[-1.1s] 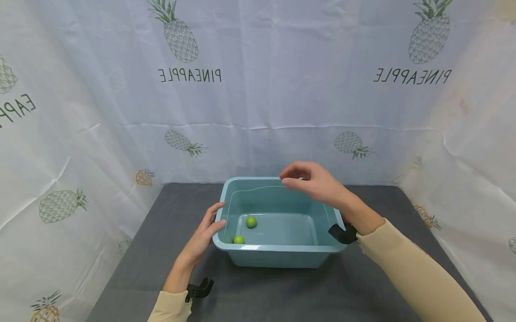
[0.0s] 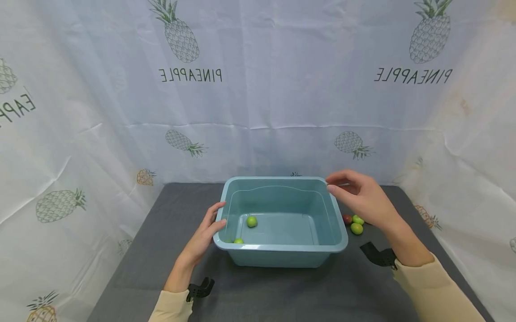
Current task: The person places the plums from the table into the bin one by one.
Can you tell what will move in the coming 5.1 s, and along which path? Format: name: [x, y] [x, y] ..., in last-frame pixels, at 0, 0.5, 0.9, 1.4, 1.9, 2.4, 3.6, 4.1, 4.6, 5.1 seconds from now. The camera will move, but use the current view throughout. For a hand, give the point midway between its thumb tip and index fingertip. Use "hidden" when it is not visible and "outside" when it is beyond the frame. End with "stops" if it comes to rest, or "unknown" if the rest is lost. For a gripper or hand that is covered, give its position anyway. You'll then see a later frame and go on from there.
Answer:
green plum: [369, 218] [369, 218] [369, 218] [369, 218] [369, 218] [369, 218] [372, 216] [371, 213] [364, 211] [357, 211]
right hand: [330, 187] [349, 188] [360, 190] [370, 196] [378, 202] [375, 211] [374, 214] [372, 211] [365, 209] [358, 209]

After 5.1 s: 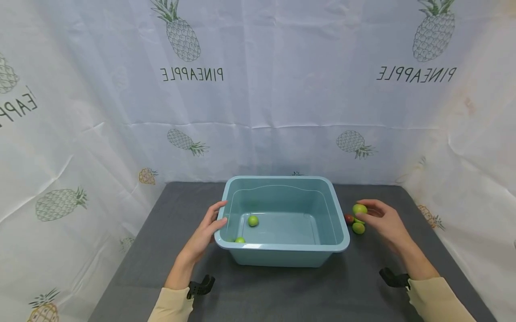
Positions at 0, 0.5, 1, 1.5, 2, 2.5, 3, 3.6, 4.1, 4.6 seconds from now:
green plum: [360, 210] [355, 209] [349, 200] [338, 191] [324, 183] [308, 172] [293, 169] [282, 173] [274, 181] [267, 192]
right hand: [360, 209] [355, 209] [348, 201] [335, 191] [322, 183] [306, 174] [291, 171] [279, 175] [272, 185] [264, 196]

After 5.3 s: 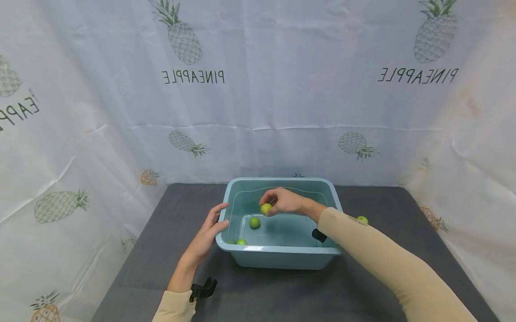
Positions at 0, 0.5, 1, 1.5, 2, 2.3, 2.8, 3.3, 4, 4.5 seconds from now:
green plum: [266, 209] [263, 242] stops
right hand: [263, 212] [263, 207] [267, 195] [285, 186] [316, 183] [334, 190] [353, 203] [361, 213] [365, 224] [365, 229]

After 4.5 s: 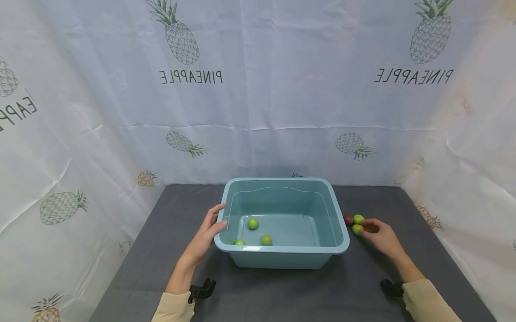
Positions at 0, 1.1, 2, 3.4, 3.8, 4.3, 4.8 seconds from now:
green plum: [358, 230] [358, 227] [358, 217] [341, 195] [332, 190] [322, 180] [304, 174]
right hand: [363, 230] [360, 226] [359, 217] [341, 195] [332, 189] [322, 179] [304, 173]

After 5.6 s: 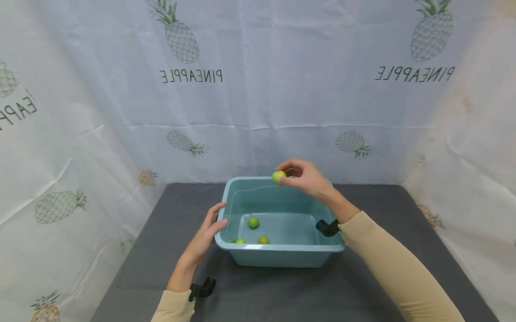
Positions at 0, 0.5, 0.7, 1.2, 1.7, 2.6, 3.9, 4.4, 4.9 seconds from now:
green plum: [279, 177] [270, 182] [269, 184] [266, 189] [265, 198] [271, 223] stops
right hand: [277, 178] [269, 183] [268, 186] [265, 191] [263, 201] [262, 205] [296, 167] [328, 173] [347, 187]

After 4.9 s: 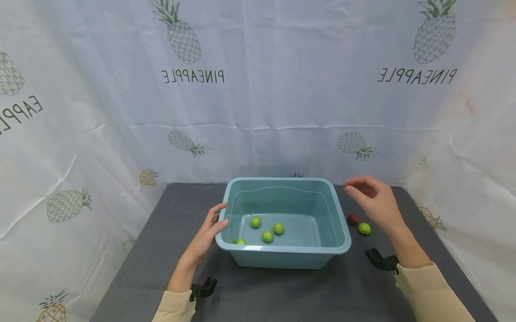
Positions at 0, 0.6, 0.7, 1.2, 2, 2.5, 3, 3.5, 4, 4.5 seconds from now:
green plum: [364, 229] [364, 229] [364, 229] [364, 229] [364, 228] [364, 228] [367, 227] [366, 222] [362, 218] [357, 212]
right hand: [348, 188] [362, 203] [364, 205] [369, 217] [370, 227] [369, 229] [370, 228] [367, 223] [363, 216] [358, 211]

